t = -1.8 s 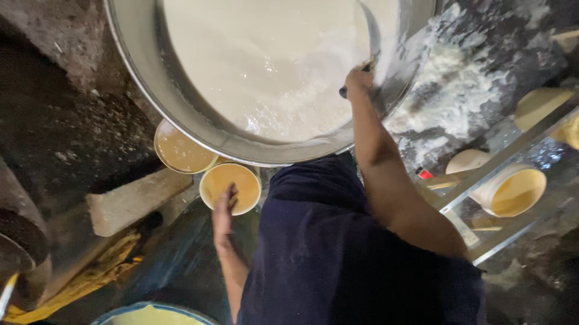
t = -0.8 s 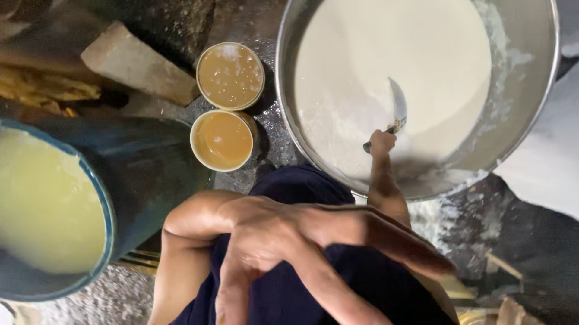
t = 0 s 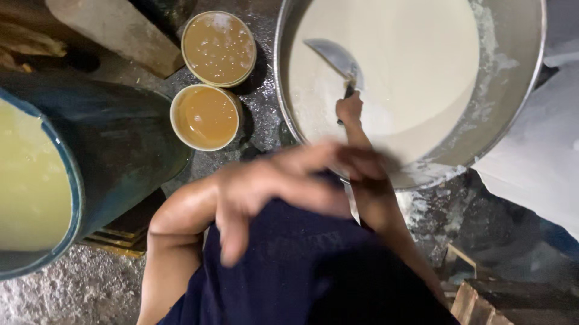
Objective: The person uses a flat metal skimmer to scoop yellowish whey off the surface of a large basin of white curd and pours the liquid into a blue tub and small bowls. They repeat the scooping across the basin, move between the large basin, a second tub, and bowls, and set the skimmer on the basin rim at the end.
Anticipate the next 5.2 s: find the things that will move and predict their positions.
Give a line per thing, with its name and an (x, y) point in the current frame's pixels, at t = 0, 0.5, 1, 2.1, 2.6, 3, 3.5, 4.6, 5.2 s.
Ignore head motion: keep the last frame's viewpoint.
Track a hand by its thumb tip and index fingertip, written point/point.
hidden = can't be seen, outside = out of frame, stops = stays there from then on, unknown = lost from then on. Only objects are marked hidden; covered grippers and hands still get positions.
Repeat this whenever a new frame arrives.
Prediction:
wide shallow metal scoop with handle: (338, 61) (323, 76) (342, 111) (414, 187) (461, 205) (446, 166) (410, 150) (381, 119) (357, 68)
left hand: (224, 251)/(342, 209) (221, 158)/(219, 164) (224, 164)/(224, 170) (218, 153)/(217, 157) (224, 141)/(223, 147) (219, 142)/(218, 147) (214, 151)/(215, 153) (268, 124)/(272, 92) (263, 123)/(267, 91)
right hand: (344, 96)/(353, 91) (338, 114)/(350, 104) (354, 150)/(365, 143) (452, 249)/(458, 236) (513, 270)/(523, 257) (447, 163)/(469, 171) (395, 148)/(398, 158) (365, 128)/(363, 133) (343, 97)/(353, 96)

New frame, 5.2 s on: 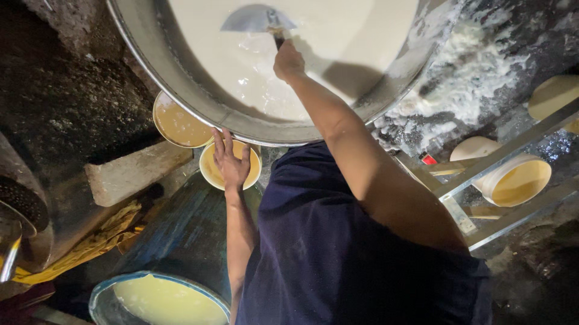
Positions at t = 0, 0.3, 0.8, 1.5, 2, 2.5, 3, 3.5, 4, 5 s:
wide shallow metal scoop with handle: (261, 20) (240, 46) (252, 70) (324, 82) (372, 94) (459, 98) outside outside (10, 212) (194, 273)
left hand: (248, 147)/(223, 127) (246, 147)/(221, 127) (247, 144)/(221, 125) (249, 141)/(221, 121) (249, 142)/(223, 121) (247, 144)/(222, 126) (249, 144)/(222, 124) (242, 175)/(235, 178) (251, 279)/(255, 273) (239, 306)/(245, 311)
right hand: (278, 55)/(286, 42) (266, 57)/(268, 54) (280, 87)/(281, 80) (357, 104)/(359, 91) (422, 110)/(427, 103) (562, 128)/(559, 119) (412, 89)/(412, 77) (255, 94)/(251, 86) (149, 209)/(147, 207) (212, 258)/(212, 255)

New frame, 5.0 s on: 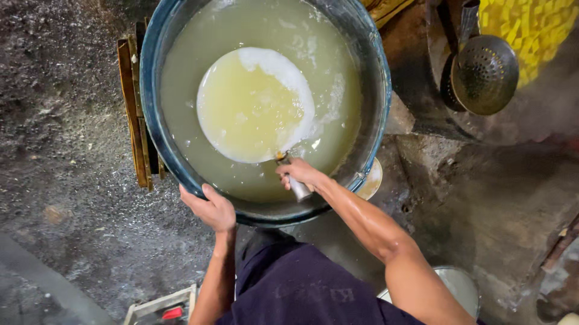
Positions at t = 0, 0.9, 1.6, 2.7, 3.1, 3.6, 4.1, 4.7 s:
wide shallow metal scoop with handle: (256, 107) (382, 191) (396, 294) (378, 281) (365, 302) outside outside (404, 97)
left hand: (205, 187)/(182, 181) (169, 151)/(149, 145) (351, 239)/(356, 231) (365, 252)/(365, 240) (372, 253)/(373, 242) (364, 242)/(367, 235) (315, 208)/(311, 207) (196, 177)/(183, 168)
right hand: (277, 171)/(280, 172) (358, 261)/(359, 263) (362, 315)/(360, 320) (363, 292)/(361, 293) (349, 306)/(348, 307) outside outside (358, 141)/(361, 136)

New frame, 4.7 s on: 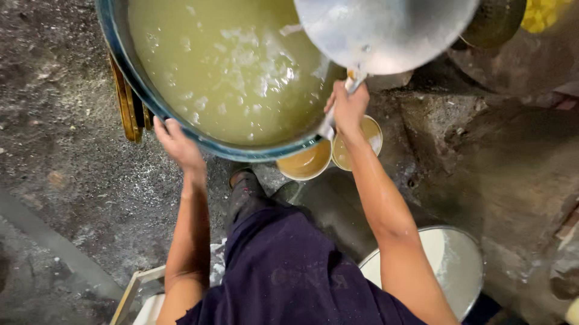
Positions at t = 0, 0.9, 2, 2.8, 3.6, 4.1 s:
wide shallow metal scoop with handle: (385, 23) (226, 50) (407, 228) (383, 253) (374, 261) (352, 290)
left hand: (166, 121)/(155, 114) (181, 125)/(165, 122) (184, 98)/(167, 98) (358, 213)/(359, 206) (356, 209)/(356, 202) (354, 203)/(356, 198)
right hand: (337, 80)/(341, 75) (255, 133)/(260, 133) (367, 271)/(366, 280) (355, 258)/(353, 260) (362, 263)/(359, 264) (337, 280)/(334, 282)

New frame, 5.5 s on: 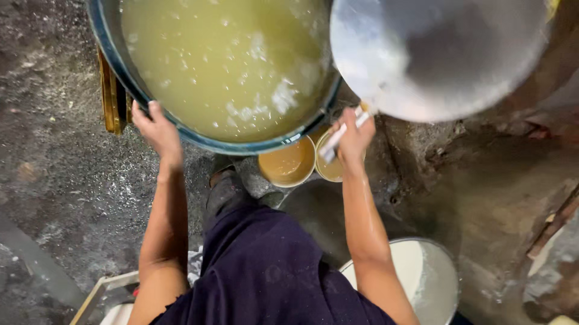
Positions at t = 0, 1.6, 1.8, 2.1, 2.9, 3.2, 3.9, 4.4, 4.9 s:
wide shallow metal scoop with handle: (439, 45) (374, 190) (385, 242) (375, 276) (366, 269) (360, 276) outside outside (425, 291)
left hand: (149, 102)/(137, 96) (98, 78)/(78, 77) unknown
right hand: (347, 108)/(353, 108) (338, 252)/(340, 257) (345, 285)/(343, 293) (334, 294)/(333, 297) (347, 270)/(345, 271) (345, 274)/(342, 275) (315, 309)/(311, 310) outside (394, 300)/(400, 308)

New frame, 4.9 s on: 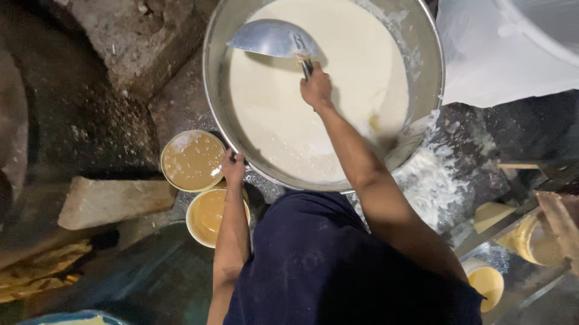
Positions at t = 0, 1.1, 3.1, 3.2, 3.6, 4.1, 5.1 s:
wide shallow metal scoop with handle: (274, 40) (325, 122) hidden (397, 119) (393, 131) (381, 127) (318, 95)
left hand: (242, 148)/(239, 141) (243, 152)/(242, 145) (234, 154)/(235, 150) stops
right hand: (302, 77)/(311, 61) (353, 148)/(356, 137) unknown

